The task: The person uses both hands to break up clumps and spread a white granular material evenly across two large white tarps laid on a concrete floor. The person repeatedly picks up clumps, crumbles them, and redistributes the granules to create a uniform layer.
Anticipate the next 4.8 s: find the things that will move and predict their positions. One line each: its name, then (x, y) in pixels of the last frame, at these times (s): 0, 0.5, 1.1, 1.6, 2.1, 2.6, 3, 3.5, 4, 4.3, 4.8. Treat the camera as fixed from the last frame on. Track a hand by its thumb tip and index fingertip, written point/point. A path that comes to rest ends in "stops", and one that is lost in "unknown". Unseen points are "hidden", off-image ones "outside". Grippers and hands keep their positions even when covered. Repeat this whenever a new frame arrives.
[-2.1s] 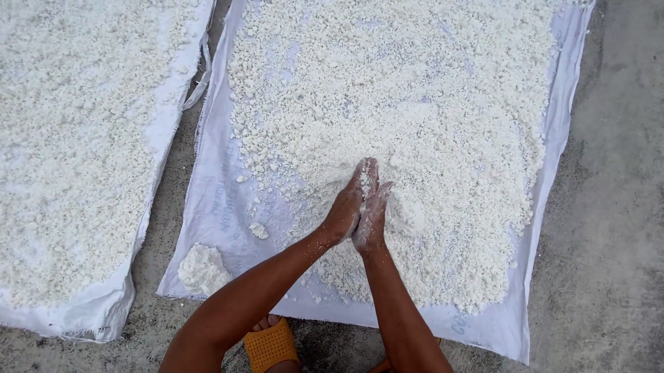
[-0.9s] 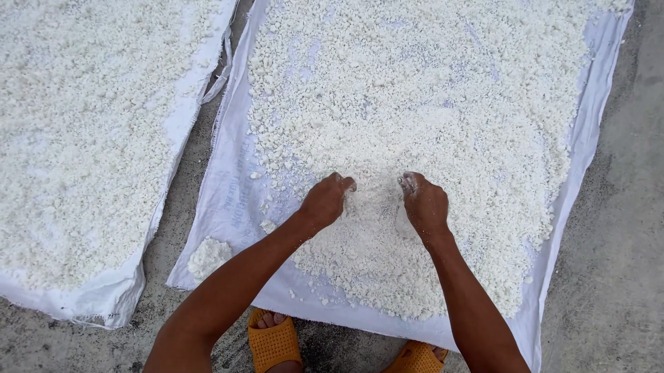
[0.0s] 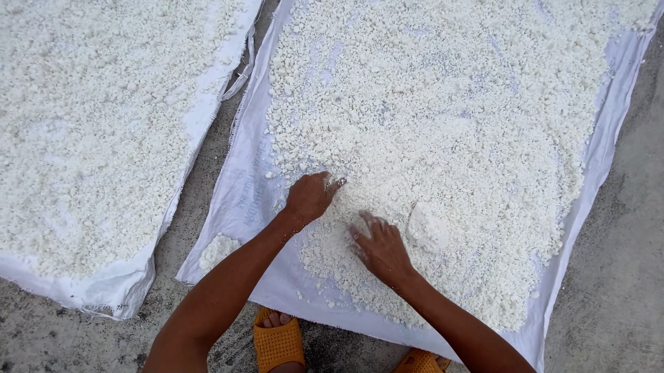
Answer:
smooth white powder clump: (427, 226) (427, 226) (427, 226) (427, 226) (427, 226) (427, 226) (427, 226) (427, 226) (448, 240) (430, 225) (323, 193)
left hand: (334, 182)/(329, 177) (312, 184)/(319, 179) (292, 180)/(300, 175) (287, 183)/(292, 180) (292, 185)/(285, 173) (292, 196)/(295, 188) (291, 216)/(292, 193) (376, 219)/(391, 196) (366, 290)/(383, 274) (321, 258)/(331, 250) (286, 246)/(289, 227)
right hand: (355, 249)/(351, 231) (396, 125)/(405, 109) (322, 222)/(313, 201) (338, 110)/(324, 78) (315, 104)/(329, 69) (351, 163)/(361, 136) (295, 245)/(308, 206) (394, 267)/(406, 239) (437, 247)/(464, 245) (432, 223)/(452, 221) (330, 218)/(343, 197)

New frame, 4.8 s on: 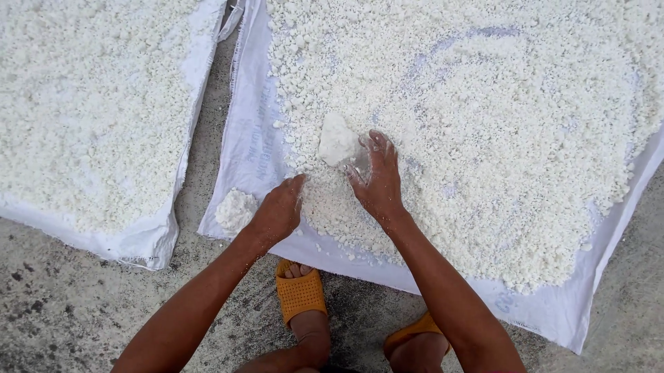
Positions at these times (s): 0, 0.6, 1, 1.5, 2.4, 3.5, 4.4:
smooth white powder clump: (338, 140) (345, 144) (345, 144) (345, 144) (345, 144) (347, 154) (295, 150)
left hand: (302, 198)/(305, 179) (332, 193)/(339, 182) (405, 222)/(415, 215) (413, 219)/(407, 214) (404, 212)/(408, 196) (336, 174)/(350, 133) (306, 171)/(278, 158)
right hand: (347, 168)/(361, 143) (476, 240)/(490, 218) (453, 241)/(460, 237) (444, 248)/(447, 249) (437, 278)/(434, 256) (398, 210)/(418, 180) (329, 183)/(323, 166)

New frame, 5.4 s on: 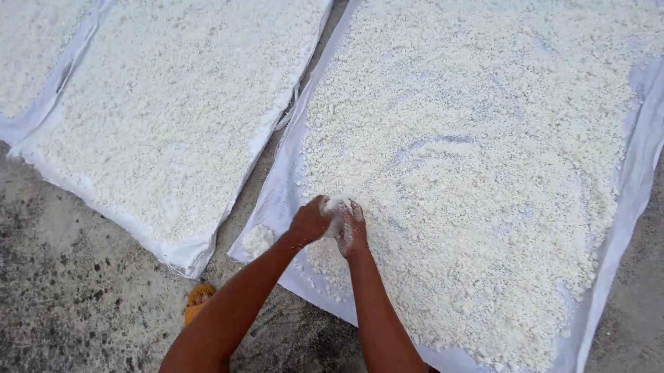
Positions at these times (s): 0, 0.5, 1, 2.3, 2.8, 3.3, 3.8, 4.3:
rough white powder clump: (257, 240) (257, 240) (285, 211) (155, 131) stops
smooth white powder clump: (335, 208) (408, 201) (368, 154) (174, 132) (184, 143) stops
left hand: (334, 214)/(327, 200) (318, 263)/(335, 230) (316, 226)/(328, 220) (169, 126)/(161, 111) (276, 196)/(272, 188) (264, 192)/(264, 189) (260, 212)/(258, 207) (260, 214)/(259, 208)
right hand: (341, 204)/(347, 199) (409, 183)/(393, 183) (362, 141)/(352, 141) (312, 127)/(320, 109) (336, 158)/(361, 135) (335, 210)/(351, 179) (325, 203)/(328, 178) (312, 246)/(303, 240)

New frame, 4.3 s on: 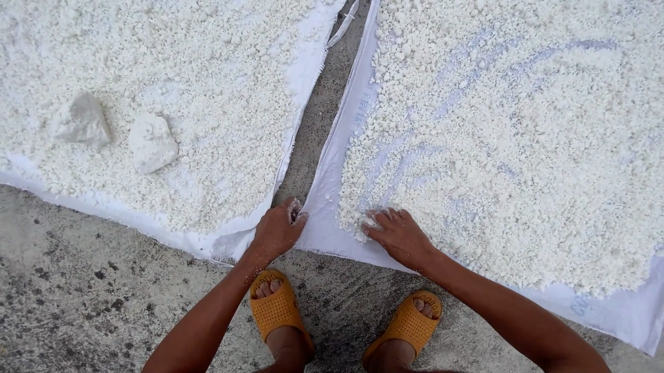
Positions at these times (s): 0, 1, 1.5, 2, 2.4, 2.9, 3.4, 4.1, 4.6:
right hand: (379, 237)/(363, 230) (381, 209)/(389, 198) (358, 228)/(347, 204) (389, 253)/(369, 223) (426, 236)/(451, 200) (511, 97)/(548, 65) (506, 17)/outside (354, 185)/(360, 139) (436, 101)/(452, 56)

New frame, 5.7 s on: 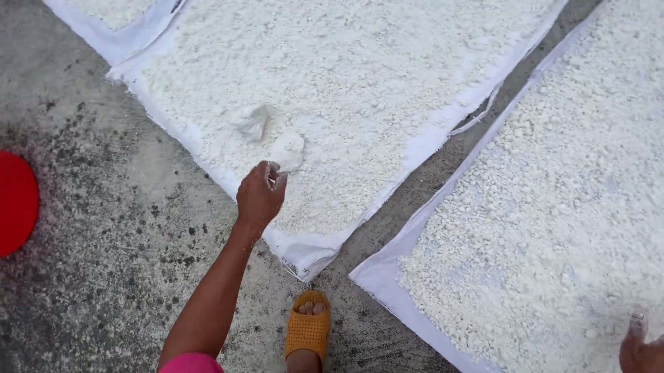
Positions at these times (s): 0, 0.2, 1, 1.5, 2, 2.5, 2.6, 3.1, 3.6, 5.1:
smooth white powder clump: (287, 151) (281, 152) (427, 206) (532, 301) (530, 311) (540, 289) hidden hidden hidden hidden
left hand: (283, 176)/(277, 171) (281, 159)/(262, 151) (428, 228)/(409, 194) (526, 322)/(515, 267) (520, 283)/(528, 285) (543, 286)/(527, 264) (548, 268)/(543, 255) (549, 291)/(539, 267) (541, 261)/(532, 244) (512, 206)/(521, 203)

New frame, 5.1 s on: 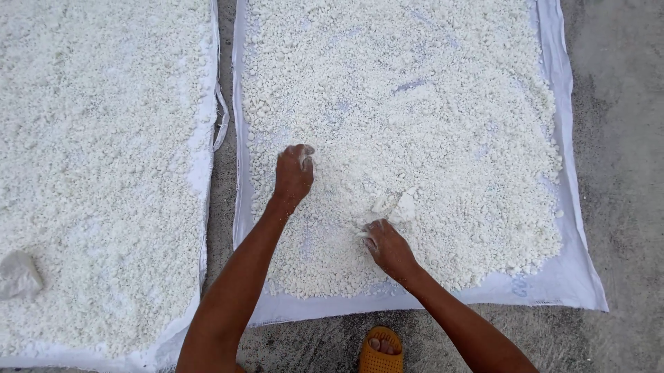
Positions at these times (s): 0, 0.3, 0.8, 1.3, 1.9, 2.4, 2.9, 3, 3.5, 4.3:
left hand: (307, 159)/(311, 152) (357, 209)/(361, 192) (366, 206)/(358, 187) (336, 197)/(352, 194) (374, 213)/(376, 205) (373, 187)/(375, 177) (377, 179)/(375, 158) (385, 193)/(381, 179) (379, 192)/(374, 166) (334, 190)/(361, 188)
right hand: (365, 239)/(363, 231) (366, 225)/(372, 208) (383, 195)/(379, 184) (359, 194)/(367, 156) (405, 205)/(408, 199) (383, 209)/(384, 194) (388, 181)/(375, 176) (403, 166)/(384, 162) (402, 163)/(370, 159) (364, 168)/(372, 143)

